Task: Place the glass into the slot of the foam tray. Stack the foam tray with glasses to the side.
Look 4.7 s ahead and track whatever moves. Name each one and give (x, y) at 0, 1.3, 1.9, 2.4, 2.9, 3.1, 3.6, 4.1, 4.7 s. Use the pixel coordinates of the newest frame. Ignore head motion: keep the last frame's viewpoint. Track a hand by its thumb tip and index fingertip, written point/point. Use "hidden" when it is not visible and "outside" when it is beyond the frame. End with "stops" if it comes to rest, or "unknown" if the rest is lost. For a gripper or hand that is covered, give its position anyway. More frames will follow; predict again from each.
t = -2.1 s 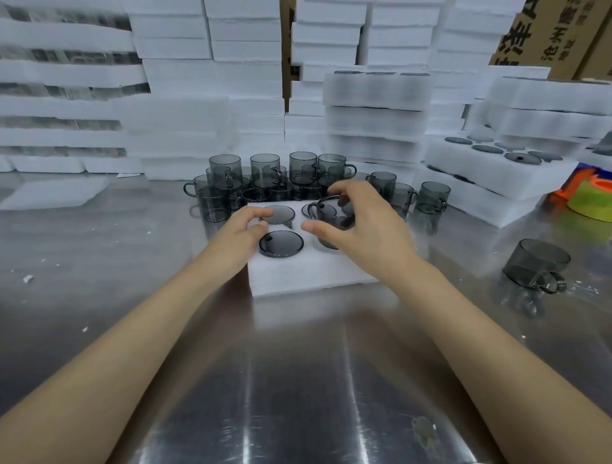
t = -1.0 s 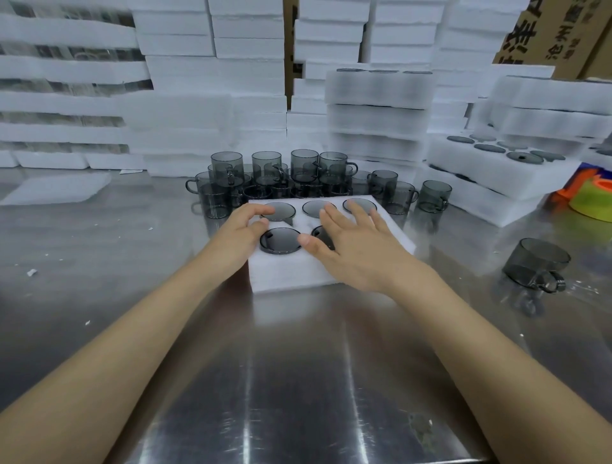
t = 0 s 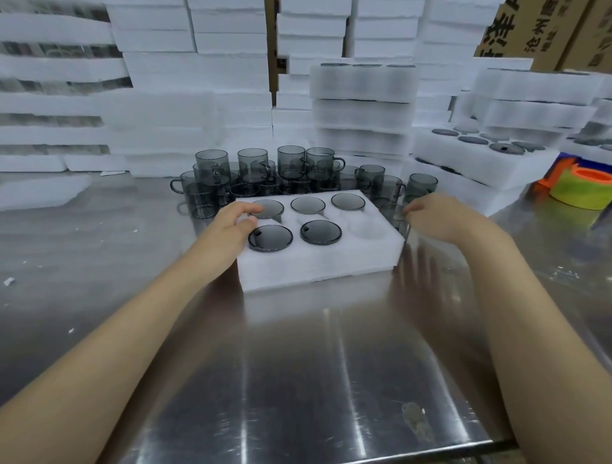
white foam tray: (318, 243) (318, 243) (318, 243) (318, 243) (318, 243) (318, 243) (318, 243) (318, 243) (332, 182)
smoky glass mug: (320, 232) (320, 232) (320, 232) (320, 232) (320, 232) (320, 232) (320, 232) (320, 232) (358, 170)
smoky glass mug: (406, 220) (396, 144) (377, 176) (370, 197) (365, 215) (360, 214) (345, 224) hidden hidden
left hand: (253, 217)/(265, 208) (254, 218)/(266, 207) (253, 217)/(266, 209) (253, 217)/(265, 208) (253, 217)/(265, 208) (253, 216)/(266, 208) (253, 214)/(264, 206) (254, 214)/(258, 197) (221, 204)/(229, 197)
right hand: (417, 216)/(402, 217) (402, 140)/(395, 148) (370, 206)/(373, 163) (347, 206)/(361, 175) (343, 202)/(390, 218) (335, 205)/(338, 184) (351, 219)/(322, 206) (325, 224)/(320, 201) (354, 217)/(358, 188)

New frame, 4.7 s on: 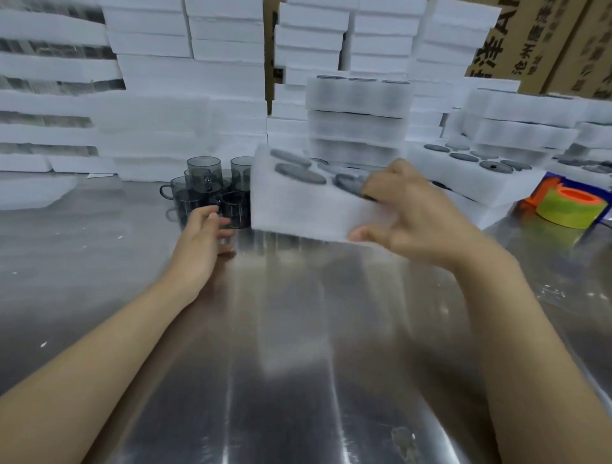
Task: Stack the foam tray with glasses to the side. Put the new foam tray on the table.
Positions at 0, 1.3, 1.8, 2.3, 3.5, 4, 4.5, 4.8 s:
white foam tray: (325, 198) (476, 143) stops
white foam tray: (151, 113) (151, 113) (151, 113) (151, 113) (305, 260) stops
smoky glass mug: hidden (377, 205) (377, 205) (377, 205) (377, 205) (378, 208) (369, 152) (287, 191)
left hand: (211, 213)/(220, 207) (221, 224)/(240, 227) (148, 209)/(160, 201) (147, 135)/(117, 114) (346, 256)/(334, 237) (230, 227)/(236, 207) (234, 240)/(246, 201) (235, 237)/(250, 203)
right hand: (347, 232)/(351, 203) (461, 148)/(447, 128) (300, 237)/(281, 240) (276, 250)/(264, 264) (430, 228)/(414, 215) (379, 216)/(376, 192) (369, 169)/(372, 172) (295, 206)/(297, 207)

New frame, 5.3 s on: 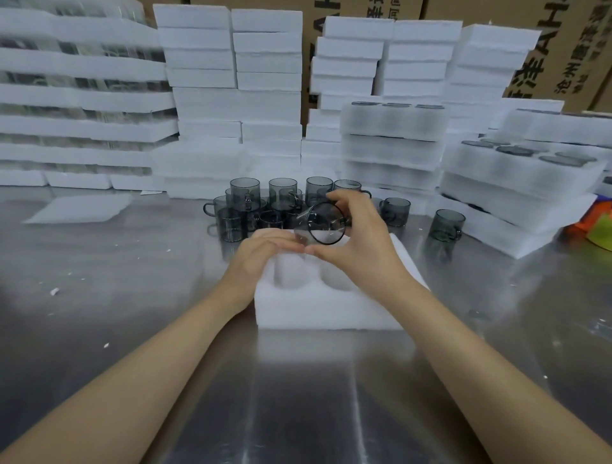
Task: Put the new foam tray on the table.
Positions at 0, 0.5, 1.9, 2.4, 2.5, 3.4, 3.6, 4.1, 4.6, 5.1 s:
smoky glass mug: (320, 223) (300, 228) (292, 234) (289, 240) stops
smoky glass mug: (447, 226) (447, 226) (447, 226) (447, 226) (447, 226) (442, 225) (444, 226) (428, 198) (338, 226) (359, 218)
left hand: (277, 244)/(306, 249) (284, 242)/(303, 239) (274, 233)/(279, 209) (275, 232)/(290, 218) (273, 232)/(290, 220) (277, 236)/(295, 218) (285, 241)/(304, 234) (285, 237)/(304, 249) (287, 238)/(305, 245) (282, 241)/(306, 252)
right hand: (305, 248)/(324, 196) (331, 239)/(311, 210) (316, 247)/(297, 218) (311, 251)/(294, 238) (311, 250)/(294, 242) (438, 238)/(444, 214) (429, 240)/(448, 214) (418, 209)/(437, 194) (319, 252)/(333, 200) (363, 199)/(356, 209)

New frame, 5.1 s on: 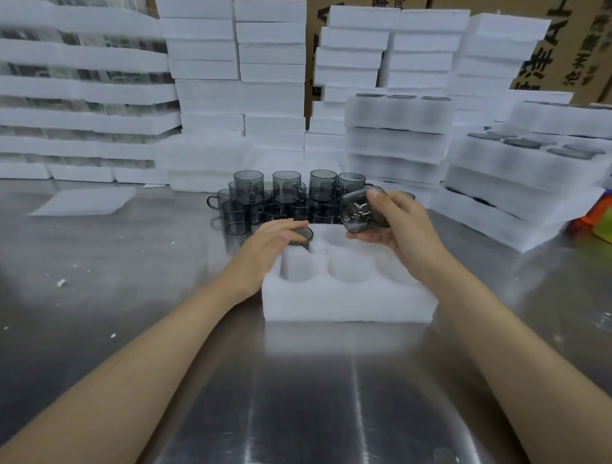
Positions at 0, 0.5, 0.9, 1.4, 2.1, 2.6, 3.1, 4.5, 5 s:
smoky glass mug: (363, 210) (336, 226) (337, 229) (334, 237) stops
smoky glass mug: (249, 187) (249, 187) (249, 187) (249, 187) (249, 187) (253, 178) (328, 202) (375, 207) (386, 205)
left hand: (287, 234)/(310, 245) (286, 234)/(308, 245) (286, 233)/(308, 246) (258, 219)/(269, 207) (255, 193)/(244, 195) (261, 206)/(255, 209) (294, 226)/(301, 221) (266, 209)/(283, 211) (263, 208)/(282, 212)
right hand: (368, 191)/(361, 202) (343, 225)/(338, 210) (342, 224)/(344, 226) (340, 234)/(332, 212) (340, 231)/(330, 221) (340, 234)/(332, 219) (331, 226)/(340, 173) (387, 197)/(386, 205) (392, 202)/(393, 189)

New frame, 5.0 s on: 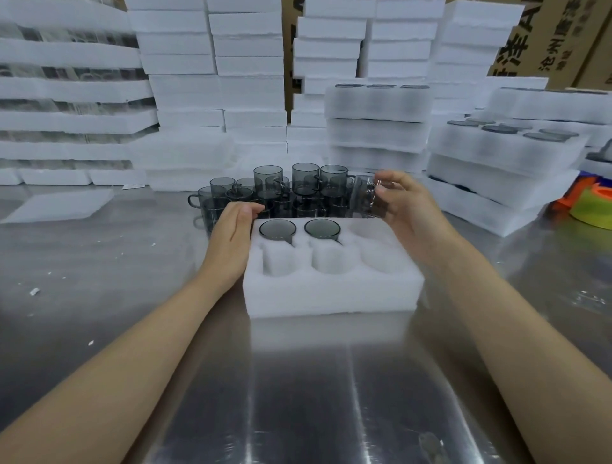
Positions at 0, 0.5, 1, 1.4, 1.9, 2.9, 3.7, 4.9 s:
white foam tray: (331, 266) (331, 266) (331, 266) (331, 266) (331, 266) (316, 259) stops
smoky glass mug: (367, 196) (368, 214) (367, 218) (363, 221) (361, 225) (349, 224) hidden (349, 222)
smoky glass mug: (215, 212) (215, 212) (215, 212) (215, 212) (218, 215) (222, 221) (294, 214) (264, 218)
left hand: (244, 204)/(263, 208) (243, 205)/(264, 211) (236, 206)/(255, 211) (197, 224)/(201, 197) (207, 226)/(201, 208) (221, 222)/(220, 211) (283, 215)/(286, 194) (288, 238)/(273, 179)
right hand: (373, 193)/(374, 179) (359, 213)/(360, 198) (364, 221)/(358, 223) (361, 214)/(345, 199) (363, 235)/(341, 214) (324, 239)/(328, 212) (304, 241)/(304, 183) (276, 239)/(284, 239)

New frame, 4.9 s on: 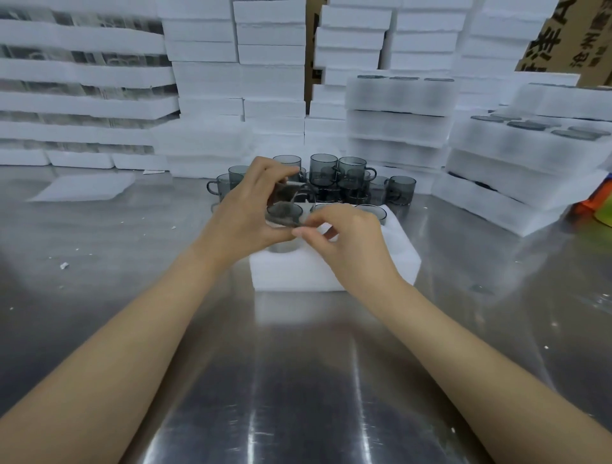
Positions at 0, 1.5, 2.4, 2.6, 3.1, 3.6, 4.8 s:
smoky glass mug: (285, 204) (281, 229) (282, 239) stops
smoky glass mug: (401, 190) (401, 190) (401, 190) (401, 190) (398, 188) (416, 193) (349, 169)
left hand: (307, 225)/(295, 166) (269, 208)/(281, 200) (277, 221)/(287, 199) (278, 220)/(286, 199) (285, 217)/(292, 200) (287, 216)/(293, 199) (287, 215)/(288, 201)
right hand: (296, 226)/(303, 226) (299, 235)/(275, 235) (347, 186)/(332, 190) (422, 204)/(409, 205) (403, 206)/(404, 182) (414, 199)/(423, 195) (354, 182)/(351, 171)

